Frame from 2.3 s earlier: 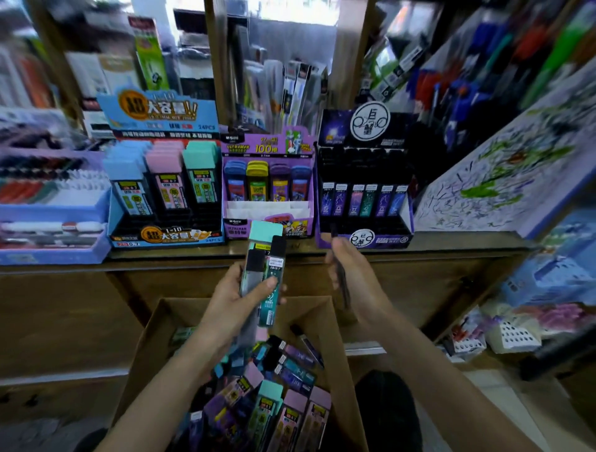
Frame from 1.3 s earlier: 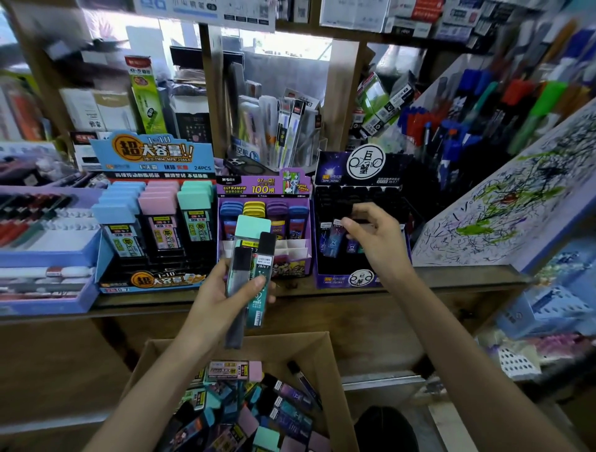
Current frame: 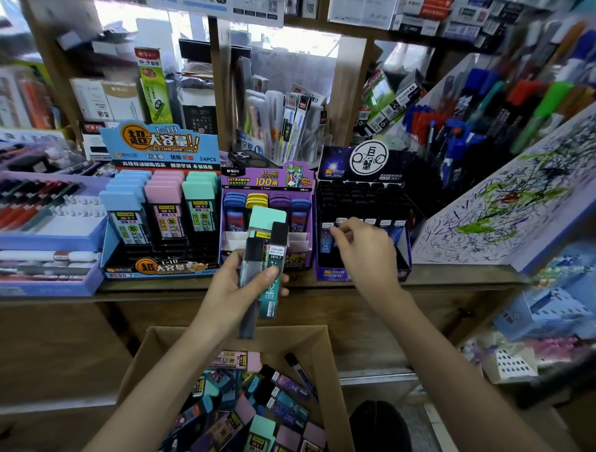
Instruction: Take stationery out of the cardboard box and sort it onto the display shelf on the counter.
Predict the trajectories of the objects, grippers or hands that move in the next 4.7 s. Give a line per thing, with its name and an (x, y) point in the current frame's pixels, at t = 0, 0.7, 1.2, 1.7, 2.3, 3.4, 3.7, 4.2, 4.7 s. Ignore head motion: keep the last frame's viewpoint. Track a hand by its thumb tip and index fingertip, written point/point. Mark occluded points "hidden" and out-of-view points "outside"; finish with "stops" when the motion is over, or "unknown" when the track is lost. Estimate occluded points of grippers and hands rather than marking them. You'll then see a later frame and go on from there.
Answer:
slim green lead case with black cap: (274, 269) (361, 217) (342, 233) (340, 237) hidden (340, 237) stops
slim teal lead case with black cap: (250, 287) (251, 291) (253, 292) (260, 293) (248, 298) (148, 289) (168, 286) (289, 251) (365, 232)
wide mint-capped lead case: (264, 246) (268, 258) (270, 259) (277, 260) (272, 264) (197, 209) stops
left hand: (275, 270)/(270, 253) (271, 271)/(273, 257) (275, 271)/(275, 257) (281, 272)/(281, 257) (271, 277)/(275, 266) (142, 271)/(150, 265) (164, 268)/(167, 262) (278, 255)/(280, 245) (325, 258)/(305, 241)
right hand: (333, 226)/(338, 231) (371, 203)/(376, 197) (348, 217)/(350, 208) (343, 222)/(348, 219) (285, 238)/(286, 237) (202, 195)/(200, 184) (198, 198)/(197, 185) (289, 222)/(291, 214) (370, 214)/(369, 204)

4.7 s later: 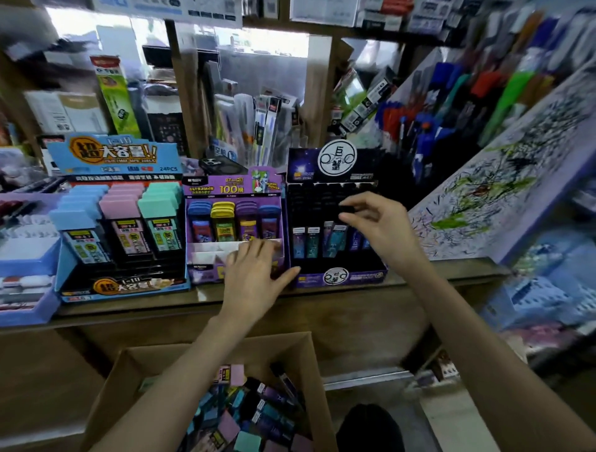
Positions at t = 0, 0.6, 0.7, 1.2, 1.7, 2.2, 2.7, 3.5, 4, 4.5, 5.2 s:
wide mint-capped lead case: outside outside outside outside outside outside outside (239, 366) (246, 335) (273, 261) (150, 226)
wide mint-capped lead case: hidden hidden hidden hidden hidden hidden hidden (217, 405) (221, 378) (192, 319) (63, 331)
purple cartoon lead case: hidden hidden hidden hidden hidden hidden outside (225, 381) (239, 369) (194, 323) (67, 337)
left hand: (297, 264)/(278, 247) (291, 262)/(275, 242) (281, 267)/(271, 247) (207, 443)/(203, 422) outside/(200, 435) outside outside (228, 355)/(229, 356) (237, 338)/(244, 340) (193, 292)/(204, 288) (54, 304)/(84, 297)
right hand: (339, 216)/(338, 206) (329, 215)/(327, 198) (331, 222)/(328, 203) (279, 418)/(275, 411) outside/(246, 441) outside/(250, 448) (254, 444)/(257, 432) (249, 353)/(248, 341) (255, 319)/(256, 311) (288, 240)/(286, 232) (148, 216)/(146, 203)

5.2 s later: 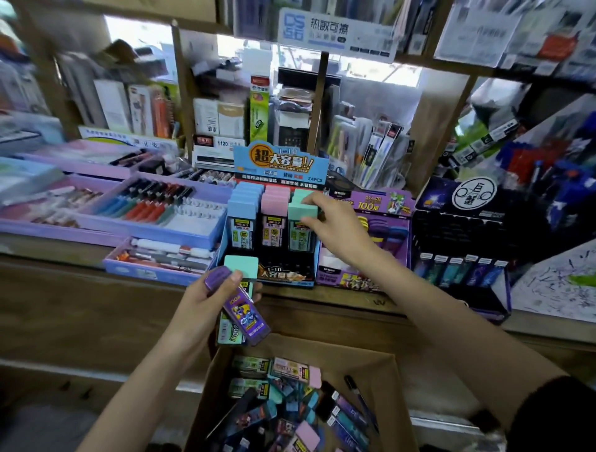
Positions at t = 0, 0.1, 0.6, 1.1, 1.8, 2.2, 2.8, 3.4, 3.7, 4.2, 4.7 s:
wide mint-capped lead case: (237, 300) (235, 300) (241, 299) (269, 303) (339, 299) (322, 298) (322, 293) (314, 213) (305, 232) (300, 238) (300, 237)
purple cartoon lead case: (238, 306) (237, 306) (244, 304) (281, 295) (373, 280) (381, 238) hidden hidden hidden (374, 248) (374, 248)
left hand: (240, 277)/(247, 275) (239, 277)/(247, 277) (247, 274)/(252, 275) (285, 265)/(285, 272) (346, 272)/(352, 270) (329, 269)/(338, 264) (328, 268)/(336, 262) (273, 273)/(266, 248) (265, 278)/(262, 259) (266, 276)/(262, 257) (268, 379)/(270, 361)
right hand: (302, 218)/(300, 206) (302, 218)/(301, 205) (307, 221)/(308, 203) (282, 296)/(293, 286) (378, 256)/(381, 243) (389, 224)/(393, 214) (373, 234)/(372, 228) (331, 193)/(329, 186) (317, 211)/(316, 200) (320, 232)/(311, 212) (330, 343)/(320, 331)

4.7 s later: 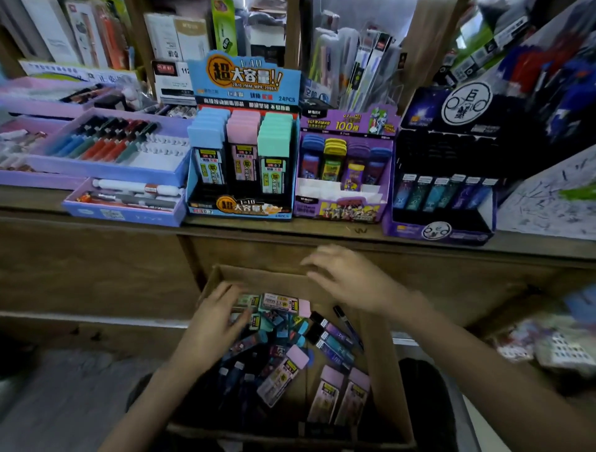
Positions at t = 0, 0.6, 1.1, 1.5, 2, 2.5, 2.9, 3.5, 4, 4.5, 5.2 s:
light blue cartoon lead case: hidden hidden hidden (298, 333) (308, 335) (338, 315) (427, 245) (419, 152) (387, 144) (379, 161) (380, 164)
light blue cartoon lead case: hidden hidden hidden hidden (279, 312) (308, 297) (312, 259) (289, 224) (261, 219) (271, 221) (270, 218)
light blue cartoon lead case: hidden hidden hidden hidden hidden (322, 319) (328, 284) (307, 251) (280, 247) (288, 251) (287, 248)
light blue cartoon lead case: hidden hidden (241, 341) (247, 326) (286, 302) (316, 280) (320, 241) (300, 204) (273, 199) (283, 199) (282, 195)
left hand: (250, 308)/(252, 292) (247, 357)/(237, 331) (244, 350)/(236, 344) (256, 331)/(253, 339) (303, 313)/(302, 309) (329, 297)/(333, 292) (335, 259)/(333, 256) (314, 220)/(313, 219) (287, 216)/(287, 215) (297, 219)/(297, 217) (296, 214)/(297, 212)
right hand: (308, 270)/(299, 261) (275, 321)/(285, 332) (284, 329)/(289, 336) (305, 343)/(304, 344) (299, 338)/(302, 336) (330, 290)/(332, 292) (432, 227)/(430, 223) (416, 133)/(428, 126) (391, 133)/(396, 121) (388, 151)/(387, 142) (377, 149)/(376, 137)

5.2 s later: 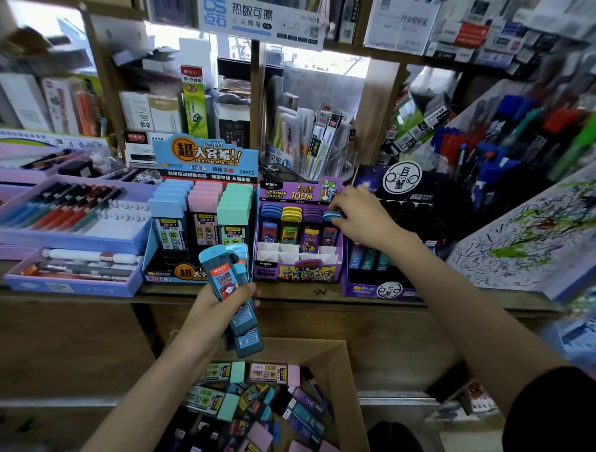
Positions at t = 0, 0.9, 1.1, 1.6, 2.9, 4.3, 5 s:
light blue cartoon lead case: (227, 288) (222, 287) (210, 291) (215, 298) (253, 295) (331, 224) (332, 228)
light blue cartoon lead case: (244, 318) (240, 316) (231, 319) (233, 328) (334, 219) hidden hidden
light blue cartoon lead case: (239, 264) (233, 262) (222, 264) (232, 273) (260, 304) (249, 324) (257, 316)
dark blue cartoon lead case: (335, 209) (297, 189) (273, 216) (270, 228) stops
left hand: (253, 282)/(254, 280) (247, 282)/(249, 278) (236, 284)/(239, 280) (245, 293)/(246, 293) (262, 279)/(280, 282) (252, 281)/(278, 288) (263, 278)/(271, 280)
right hand: (330, 216)/(329, 205) (308, 162)/(305, 156) (277, 194)/(276, 190) (265, 214)/(267, 204) (342, 202)/(340, 190) (342, 205)/(345, 202) (333, 214)/(338, 202)

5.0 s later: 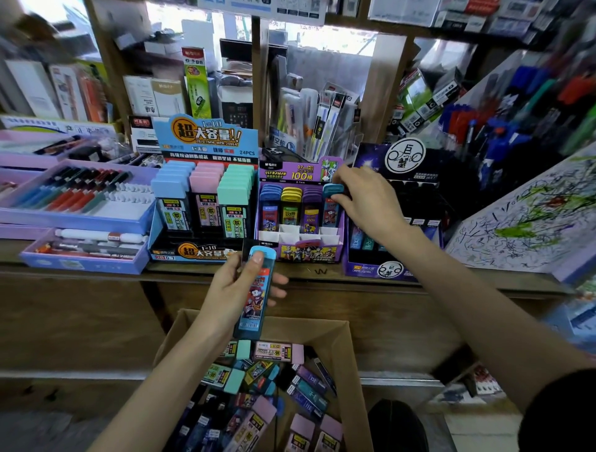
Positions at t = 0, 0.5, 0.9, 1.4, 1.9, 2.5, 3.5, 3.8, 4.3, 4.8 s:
light blue cartoon lead case: (256, 292) (268, 285) (287, 271) (336, 206) (331, 217) stops
slim dark blue lead case with black cap: (248, 256) (259, 276) (268, 292) (261, 288) (265, 278) (346, 238) (398, 233) stops
wide pink-capped lead case: (251, 424) (251, 424) (251, 424) (251, 424) (251, 424) (251, 424) (251, 424) (251, 424) (251, 424) outside
left hand: (260, 254)/(269, 257) (272, 246)/(283, 250) (273, 242)/(295, 250) (273, 250)/(287, 260) (270, 254)/(278, 253) (344, 251)/(333, 230) (368, 269)/(373, 256) (328, 316)/(333, 305) (264, 426)/(256, 396) (278, 449)/(274, 423)
right hand: (333, 194)/(338, 181) (310, 216)/(306, 214) (298, 245)/(300, 237) (346, 191)/(347, 185) (334, 202)/(333, 187) (362, 220)/(359, 216) (412, 213)/(411, 205) (408, 243)/(406, 231) (351, 393)/(351, 382) (355, 393)/(357, 374)

